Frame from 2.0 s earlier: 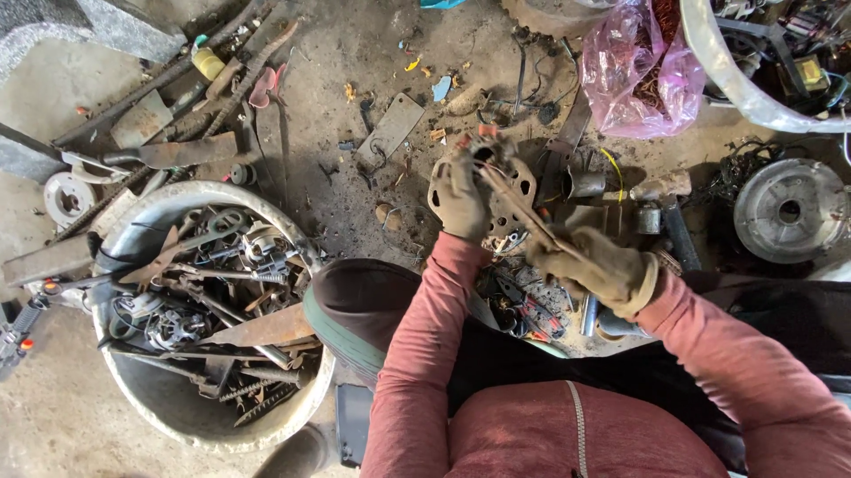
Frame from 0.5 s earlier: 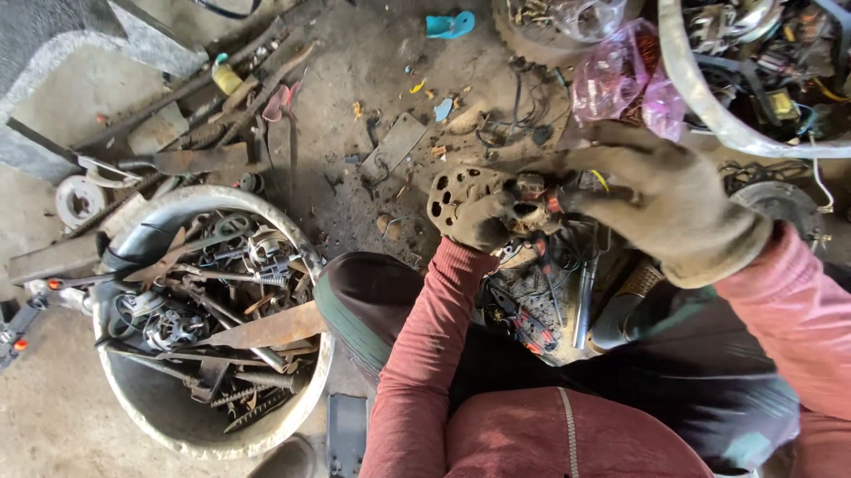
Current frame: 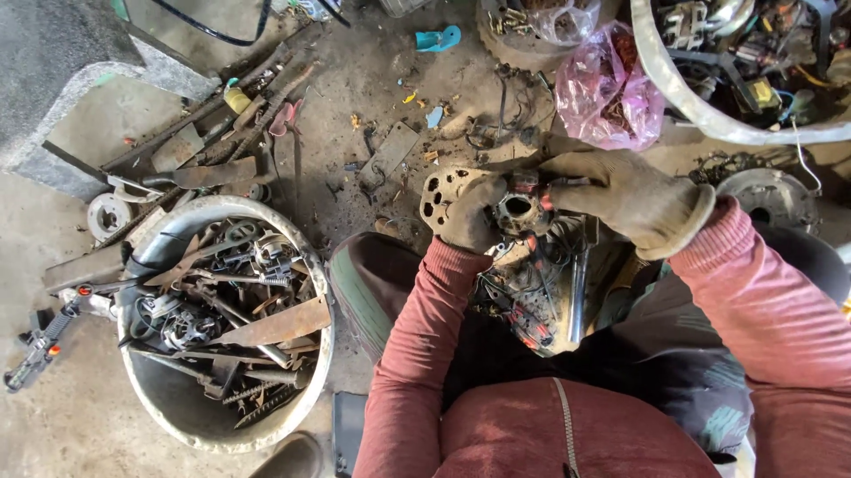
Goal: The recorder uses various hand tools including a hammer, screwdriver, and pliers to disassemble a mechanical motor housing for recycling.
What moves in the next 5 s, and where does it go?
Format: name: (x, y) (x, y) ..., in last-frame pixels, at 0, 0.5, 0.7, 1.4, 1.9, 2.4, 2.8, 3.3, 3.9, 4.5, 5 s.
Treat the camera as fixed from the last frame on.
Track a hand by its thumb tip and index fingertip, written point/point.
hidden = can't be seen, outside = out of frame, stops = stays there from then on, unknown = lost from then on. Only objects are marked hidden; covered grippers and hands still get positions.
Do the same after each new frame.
small motor stator with copper coils: (520, 207) (545, 215) (548, 210) (545, 230) (538, 215) (541, 222) (563, 225) (554, 215) (523, 207) (509, 188) (540, 226)
strand of copper wire: hidden hidden hidden hidden (588, 211) (580, 184) (598, 164) (612, 163) (562, 194) (555, 196) (585, 158)
left hand: (497, 186)/(530, 173) (473, 159)/(548, 171) (479, 170)/(552, 176) (484, 169)/(552, 171) (479, 162)/(545, 161) (512, 176)/(543, 176) (550, 231)/(561, 202) (529, 200)/(567, 207) (540, 207)/(523, 185) (491, 167)/(517, 183) (532, 208)/(538, 199)
right hand: (551, 203)/(537, 177) (589, 230)/(568, 223) (604, 188)/(590, 160) (594, 236)/(564, 180) (605, 233)/(599, 226) (598, 203)/(591, 199) (628, 143)/(622, 154) (626, 142)/(638, 143) (560, 207)/(568, 193) (586, 198)/(582, 205) (609, 170)/(607, 165)

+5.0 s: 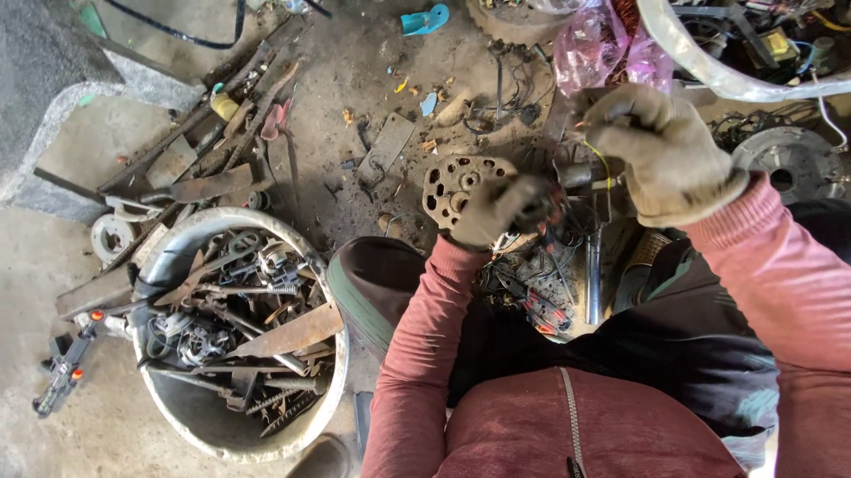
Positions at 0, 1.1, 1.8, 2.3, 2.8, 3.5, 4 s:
small motor stator with copper coils: (536, 208) (558, 226) (567, 244) (509, 199) (562, 226) (563, 247) (478, 187)
strand of copper wire: (569, 138) (583, 165) (631, 127) (560, 198) (593, 169) (613, 147) (537, 196)
left hand: (525, 191)/(531, 180) (528, 198)/(562, 198) (572, 242)/(579, 237) (484, 186)/(517, 182) (555, 229)/(564, 216) (575, 245)/(577, 246) (493, 182)/(506, 187)
right hand: (596, 148)/(594, 143) (580, 134)/(573, 124) (658, 91)/(641, 105) (574, 230)/(560, 210) (585, 146)/(580, 145) (628, 110)/(620, 114) (548, 218)/(540, 224)

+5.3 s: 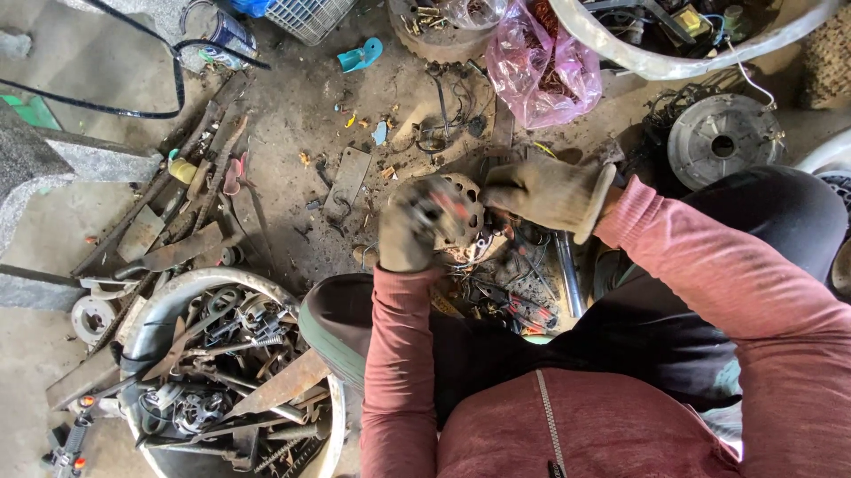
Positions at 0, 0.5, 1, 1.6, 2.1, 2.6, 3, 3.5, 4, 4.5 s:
small motor stator with copper coils: (436, 208) (488, 219) (515, 239) (445, 206) (509, 227) (479, 217) (478, 237) (472, 209) (469, 215) (455, 203)
strand of copper wire: (487, 194) (518, 132) (539, 164) (504, 207) (522, 170) (521, 152) (507, 189) (514, 151) (507, 197) (500, 184)
left hand: (431, 209)/(435, 209) (491, 225)/(497, 213) (517, 247)/(528, 233) (430, 198)/(437, 187) (507, 226)/(512, 225) (489, 209)/(476, 208) (459, 227)/(477, 213) (468, 195)/(474, 194) (457, 205)/(454, 195) (438, 193)/(444, 182)
right hand: (486, 202)/(497, 208) (519, 148)/(516, 145) (543, 98)/(545, 120) (505, 223)/(523, 215) (514, 147)/(511, 152) (524, 133)/(531, 132) (499, 167)/(498, 159) (524, 149)/(531, 148) (520, 219)/(521, 189) (516, 194)/(521, 180)

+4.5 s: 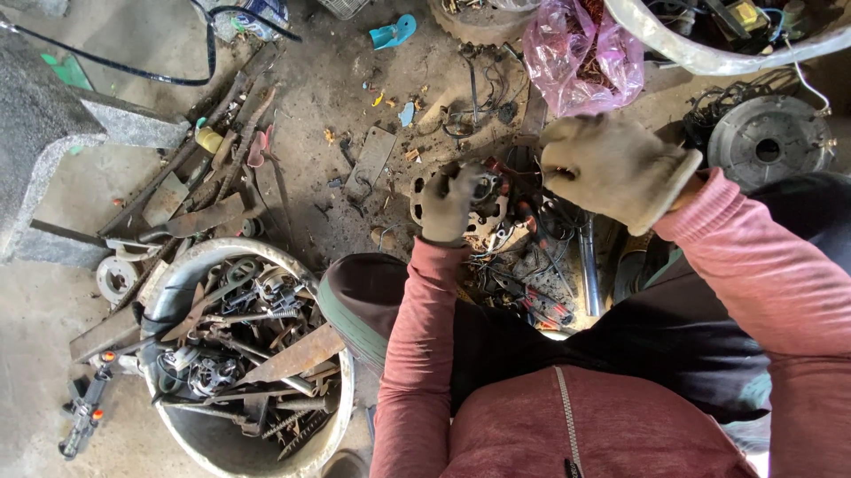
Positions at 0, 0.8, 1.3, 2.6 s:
small motor stator with copper coils: (481, 187) (509, 215) (521, 210) (476, 181)
strand of copper wire: (535, 170) (533, 179) (556, 171) (555, 164)
left hand: (465, 175)/(471, 165) (487, 205)/(503, 193) (531, 206)/(533, 196) (475, 169)/(492, 163)
right hand: (550, 181)/(556, 167) (531, 174)/(532, 173) (545, 152)/(551, 152) (583, 180)/(588, 175)

